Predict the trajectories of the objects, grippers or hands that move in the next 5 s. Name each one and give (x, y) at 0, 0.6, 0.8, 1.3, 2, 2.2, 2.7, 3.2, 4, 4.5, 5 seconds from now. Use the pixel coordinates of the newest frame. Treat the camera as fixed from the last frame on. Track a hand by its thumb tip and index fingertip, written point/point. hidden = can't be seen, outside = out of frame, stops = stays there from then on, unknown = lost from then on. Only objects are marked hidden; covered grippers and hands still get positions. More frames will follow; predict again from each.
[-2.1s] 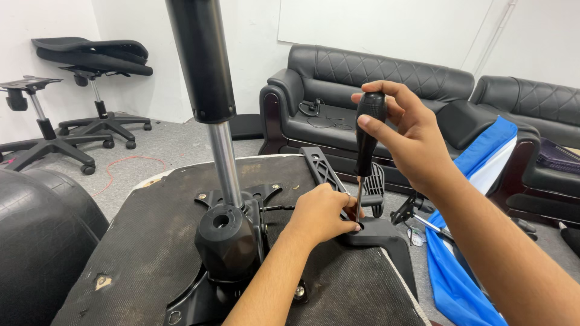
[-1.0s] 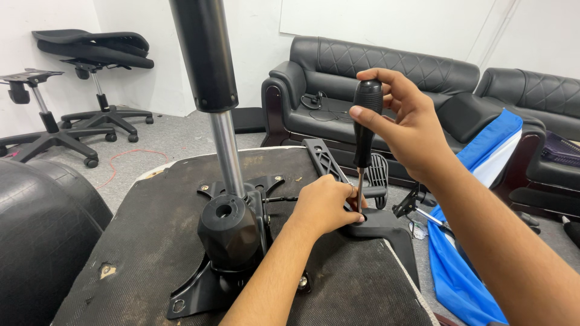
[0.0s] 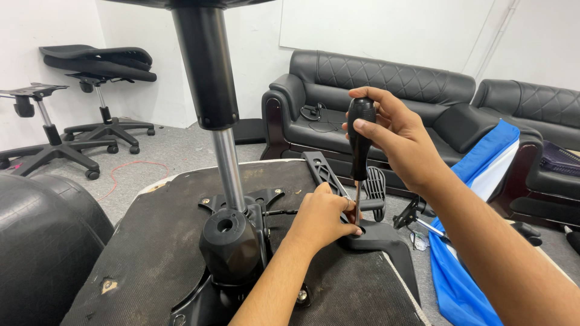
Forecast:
right hand: (357, 124)/(351, 96) (355, 128)/(350, 98) (349, 135)/(355, 102) (349, 129)/(347, 97) (355, 128)/(350, 99) (352, 128)/(351, 100) (361, 121)/(353, 95) (352, 123)/(347, 97) (348, 130)/(346, 100) (352, 127)/(343, 96) (353, 127)/(350, 93)

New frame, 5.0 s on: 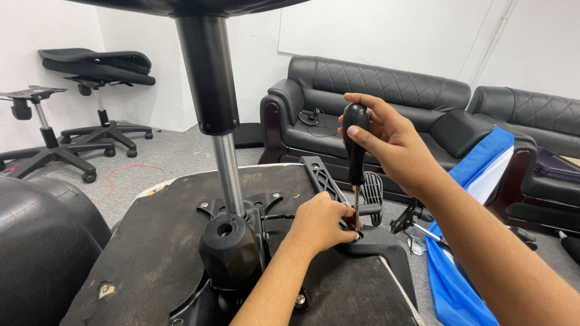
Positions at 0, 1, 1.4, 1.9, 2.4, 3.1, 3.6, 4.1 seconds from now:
black-handled screwdriver: (356, 166) (358, 166) (359, 163) (360, 163) (363, 164) (371, 159) (383, 161) (379, 169)
right hand: (351, 132)/(348, 98) (347, 135)/(353, 104) (363, 125)/(359, 94) (354, 128)/(353, 97) (354, 131)/(359, 101) (374, 118)/(376, 89) (385, 116)/(390, 87) (379, 128)/(384, 101)

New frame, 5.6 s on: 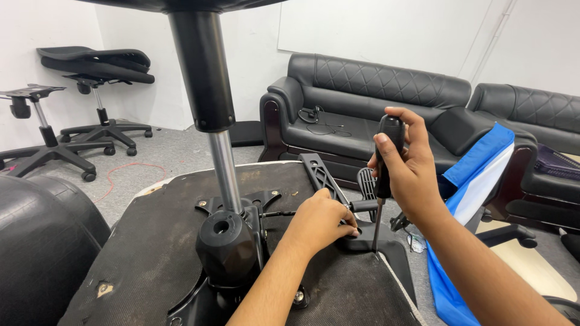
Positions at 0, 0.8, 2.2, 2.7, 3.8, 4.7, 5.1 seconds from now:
left hand: (355, 236)/(352, 226) (353, 234)/(354, 225) (352, 231)/(359, 223) (363, 234)/(360, 226) (352, 221)/(357, 216) (356, 216)/(359, 215) (358, 224)/(356, 216)
right hand: (378, 139)/(388, 111) (375, 143)/(387, 114) (377, 136)/(388, 109) (364, 141)/(372, 112) (371, 131)/(382, 102) stops

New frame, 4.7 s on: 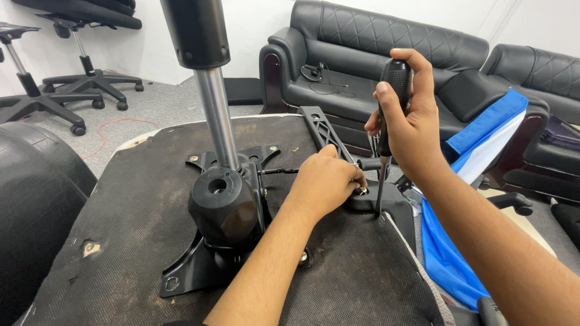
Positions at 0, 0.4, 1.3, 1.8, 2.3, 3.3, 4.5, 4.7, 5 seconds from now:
black-handled screwdriver: (387, 137) (388, 138) (393, 136) (395, 137) (396, 138) (395, 137) (369, 147) (347, 142) (288, 142)
brass-coloured bolt: (362, 190) (364, 191) (363, 191) (362, 192) (365, 191) (366, 191) hidden hidden (216, 241)
left hand: (359, 186)/(363, 185) (360, 194)/(358, 186) (355, 185)/(363, 184) (355, 191)/(364, 184) (365, 197)/(359, 185) (370, 198)/(361, 184) (332, 189)/(341, 185) (313, 212)/(328, 216) (202, 248)/(230, 237)
right hand: (380, 88)/(396, 53) (383, 89)/(399, 54) (394, 86)/(410, 52) (399, 88)/(416, 53) (398, 88)/(415, 54) (398, 88)/(415, 53) (367, 87)/(380, 52) (343, 75)/(358, 38) (277, 64)/(294, 17)

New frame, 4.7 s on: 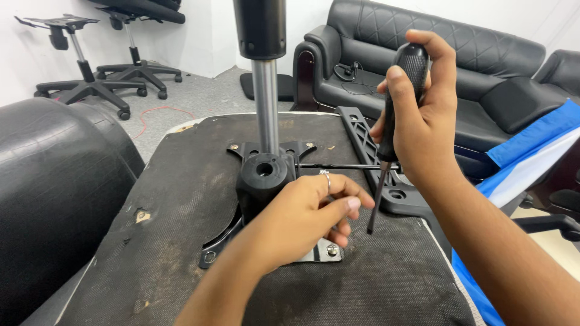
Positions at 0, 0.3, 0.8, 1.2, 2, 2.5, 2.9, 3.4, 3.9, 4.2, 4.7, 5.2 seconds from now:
black-handled screwdriver: (391, 139) (337, 134) (245, 163) (231, 170) (292, 133) (400, 91) (426, 82) (415, 77) (398, 77) (397, 76) (391, 76) (389, 80)
brass-coloured bolt: hidden (260, 223) (94, 253) (82, 277) hidden hidden hidden hidden hidden hidden hidden hidden
brass-coloured bolt: hidden hidden hidden hidden hidden (361, 118) (361, 118) (361, 118) (361, 118) (361, 118) (365, 126) (365, 130)
left hand: (354, 204)/(366, 209) (248, 228)/(271, 221) (88, 258)/(96, 252) (72, 265)/(82, 257) (232, 173)/(236, 175) (268, 130)/(267, 137) (369, 103)/(366, 106) (359, 118)/(352, 118) (351, 129)/(359, 121) (347, 127)/(364, 123) (348, 135)/(367, 131) (350, 138)/(365, 131)
right hand: (395, 73)/(413, 37) (336, 58)/(355, 15) (237, 87)/(261, 60) (221, 106)/(256, 83) (308, 59)/(331, 45) (430, 28)/(450, 18) (456, 31)/(480, 19) (430, 45)/(453, 31) (406, 52)/(429, 36) (401, 53)/(428, 37) (391, 61)/(413, 28) (387, 62)/(409, 33)

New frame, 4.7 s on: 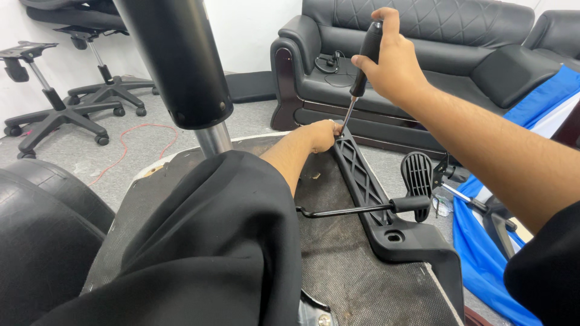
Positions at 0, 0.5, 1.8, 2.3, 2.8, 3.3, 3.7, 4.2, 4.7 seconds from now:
black-handled screwdriver: (361, 80) (359, 84) (353, 96) (353, 93) (352, 95) (349, 98) (342, 102) stops
brass-coloured bolt: (340, 138) (341, 140) (334, 150) stops
left hand: (325, 145)/(347, 136) (328, 146)/(345, 136) (321, 160)/(337, 146) (323, 160)/(339, 145) (322, 161)/(337, 146) (321, 159)/(335, 140) (340, 128)/(338, 118) (344, 113)/(340, 105) (340, 115)/(337, 106)
right hand: (358, 61)/(378, 18) (353, 64)/(375, 24) (348, 75)/(366, 41) (347, 71)/(364, 39) (346, 76)/(362, 39) (347, 86)/(354, 45) (335, 81)/(341, 52) (344, 77)/(343, 51) (337, 78)/(340, 54)

